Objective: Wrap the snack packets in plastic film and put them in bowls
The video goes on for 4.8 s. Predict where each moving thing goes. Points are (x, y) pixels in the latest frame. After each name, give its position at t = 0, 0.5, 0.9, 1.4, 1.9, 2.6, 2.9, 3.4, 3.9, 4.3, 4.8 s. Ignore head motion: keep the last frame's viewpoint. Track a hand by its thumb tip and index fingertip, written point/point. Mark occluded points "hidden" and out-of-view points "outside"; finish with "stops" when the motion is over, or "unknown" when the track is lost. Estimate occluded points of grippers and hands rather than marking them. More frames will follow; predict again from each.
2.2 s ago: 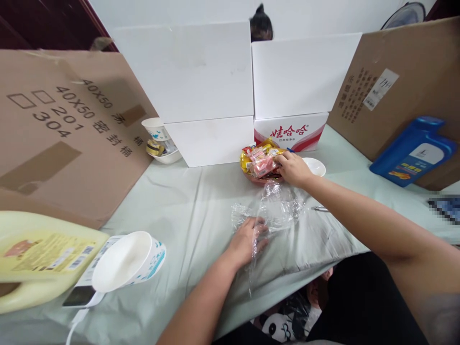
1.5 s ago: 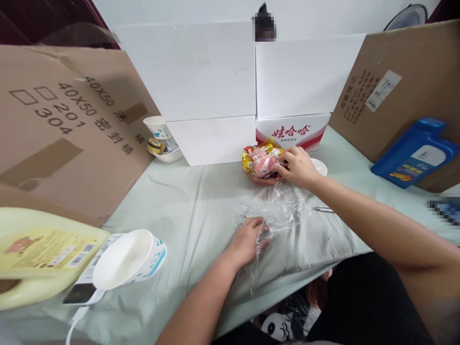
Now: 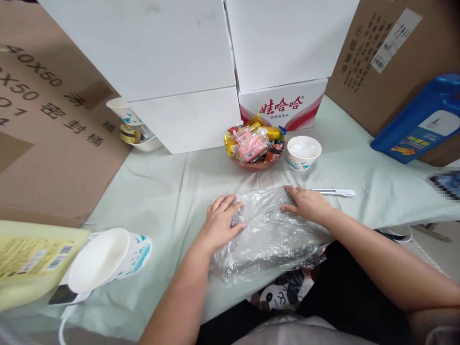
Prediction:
clear plastic film: (266, 235) (262, 217) (265, 216) (271, 227) (271, 228) (273, 216) (267, 213) (267, 211) (272, 214) (270, 214) (265, 213)
left hand: (241, 222)/(242, 204) (251, 240)/(251, 233) (256, 260)/(254, 223) (244, 254)/(250, 259) (248, 222)/(243, 205) (240, 227)/(237, 231) (227, 205)/(226, 212) (228, 212)/(224, 217) (259, 227)/(260, 211) (245, 218)/(243, 203) (227, 208)/(221, 197)
right hand: (281, 204)/(285, 188) (289, 287)/(265, 246) (283, 247)/(274, 245) (311, 237)/(303, 243) (306, 235)/(298, 242) (310, 230)/(305, 229) (303, 210)/(297, 206) (299, 203)/(297, 198) (299, 203)/(296, 197) (300, 199)/(297, 197) (303, 197)/(299, 196)

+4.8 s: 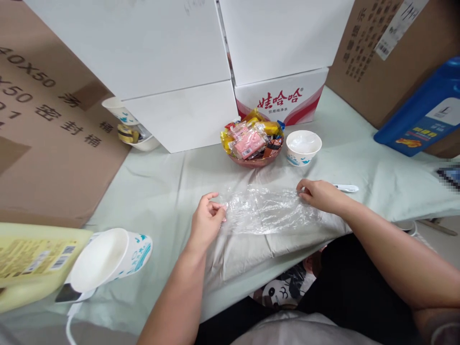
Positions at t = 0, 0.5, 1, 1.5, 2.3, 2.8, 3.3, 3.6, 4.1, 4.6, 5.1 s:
left hand: (226, 206)/(219, 195) (236, 210)/(235, 205) (262, 230)/(264, 210) (246, 216)/(243, 199) (260, 235)/(256, 224) (234, 236)/(239, 240) (231, 218)/(234, 221) (229, 207)/(230, 206) (235, 206)/(230, 205) (229, 202)/(229, 204) (248, 210)/(249, 201)
right hand: (303, 194)/(299, 192) (302, 195)/(299, 191) (297, 195)/(292, 188) (293, 209)/(289, 193) (309, 221)/(301, 215) (307, 217)/(309, 222) (308, 218)/(309, 223) (301, 203)/(304, 208) (301, 196)/(305, 201) (300, 196)/(304, 195) (303, 201)/(303, 202)

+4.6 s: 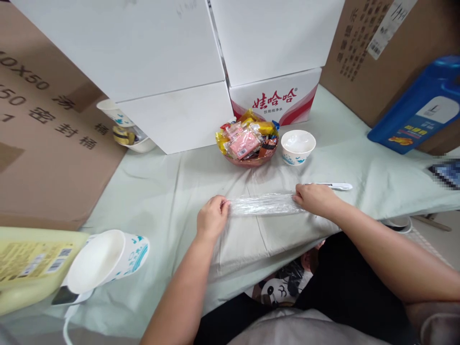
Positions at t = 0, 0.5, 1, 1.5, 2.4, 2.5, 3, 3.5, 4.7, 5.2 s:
clear plastic film: (263, 204) (266, 206) (272, 229) (258, 220) (266, 223) (266, 224) (264, 222) (263, 223) (264, 222) (266, 216)
left hand: (226, 202)/(226, 204) (243, 210)/(245, 201) (281, 247)/(278, 223) (259, 221)/(252, 210) (258, 222)/(250, 202) (258, 223)/(253, 205) (252, 224)/(258, 217) (260, 223)/(264, 210) (250, 222)/(261, 204) (263, 227)/(263, 222)
right hand: (295, 194)/(300, 194) (298, 199)/(298, 200) (292, 242)/(284, 230) (278, 230)/(268, 227) (276, 233)/(272, 223) (272, 229)/(273, 223) (272, 225)/(272, 216) (275, 247)/(271, 243) (264, 210)/(268, 210) (273, 201)/(273, 201)

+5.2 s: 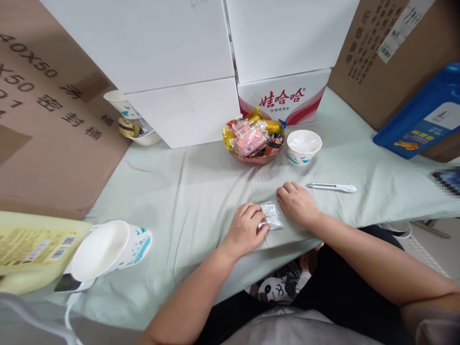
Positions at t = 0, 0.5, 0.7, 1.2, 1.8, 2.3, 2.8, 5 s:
clear plastic film: (270, 215) (271, 195) (298, 135) hidden hidden hidden hidden hidden
reddish bowl of wrapped snacks: (254, 139) (254, 139) (254, 139) (254, 139) (254, 139) (254, 141) (294, 139) (335, 108)
white paper cup with teal print: (303, 148) (303, 148) (303, 148) (326, 142) (335, 95) (335, 84) (335, 84) hidden
left hand: (266, 225)/(266, 220) (248, 217)/(255, 217) (250, 216)/(256, 217) (253, 216)/(256, 217) (254, 215)/(256, 217) (253, 215)/(257, 217) (253, 216)/(256, 217) (156, 150)/(142, 135)
right hand: (276, 200)/(277, 200) (280, 197)/(274, 200) (299, 139)/(298, 139) (325, 152)/(328, 148) (326, 129)/(329, 112) (273, 159)/(275, 145) (314, 158)/(319, 148) (229, 191)/(227, 193)

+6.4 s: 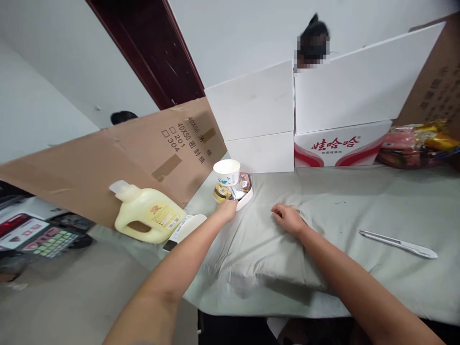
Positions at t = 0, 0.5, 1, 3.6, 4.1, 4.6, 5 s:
white paper cup with teal print: (227, 173) (233, 175) (338, 188) (339, 194) stops
white square bowl: (241, 196) (243, 205) (243, 205) (254, 207) (275, 193) (281, 193) (282, 193)
bunch of assorted snack packets: (231, 191) (242, 194) (242, 194) (239, 212) (230, 222) (230, 225) (224, 237)
red and brown snack packet: (245, 183) (249, 184) (249, 184) (243, 188) (227, 202) (237, 202) (237, 202)
left hand: (239, 210)/(237, 206) (234, 179)/(231, 175) (323, 193)/(321, 190) (248, 189)/(250, 190) (236, 197)/(236, 197) (234, 195)/(227, 195) (241, 205)/(234, 199)
right hand: (275, 215)/(271, 214) (296, 294)/(284, 262) (298, 292)/(284, 262) (267, 201)/(270, 183) (284, 189)/(285, 174) (286, 189)/(285, 174) (288, 190)/(286, 176)

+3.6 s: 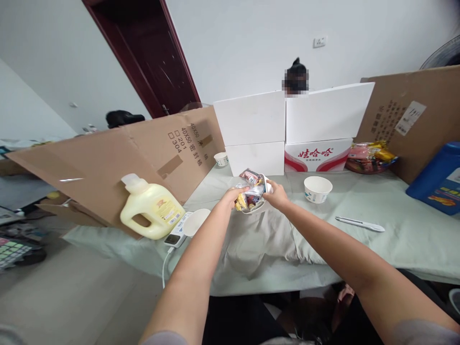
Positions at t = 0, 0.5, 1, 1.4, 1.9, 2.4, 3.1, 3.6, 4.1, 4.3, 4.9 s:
white square bowl: (254, 199) (272, 187) (276, 187) (277, 188) (276, 187) (278, 187) (279, 186) (281, 188) (282, 189) (285, 194) (299, 188)
bunch of assorted snack packets: (249, 195) (238, 206) (240, 207) (238, 213) (242, 205) stops
red and brown snack packet: (251, 178) (237, 190) (247, 187) (247, 187) (254, 183) (251, 183) (246, 177) (232, 211) stops
blue snack packet: hidden (273, 193) (277, 192) (278, 192) (278, 191) (279, 190) (279, 190) (281, 191) (281, 192) (282, 205) (285, 209)
left hand: (247, 186)/(248, 188) (235, 194)/(235, 195) (233, 193)/(226, 193) (240, 201)/(233, 197) (256, 192)/(259, 185) (248, 185)/(245, 183) (251, 177)/(248, 176) (232, 208)/(231, 205) (270, 198)/(273, 185) (283, 207)/(287, 192) (288, 205)/(280, 202)
right hand: (264, 195)/(266, 181) (278, 185)/(278, 174) (279, 185)/(278, 174) (281, 186)/(279, 175) (283, 188)/(280, 178) (286, 191)/(283, 180) (290, 190)/(287, 180) (292, 191)/(289, 181) (291, 194)/(290, 184) (298, 196)/(298, 188) (311, 192)/(311, 193)

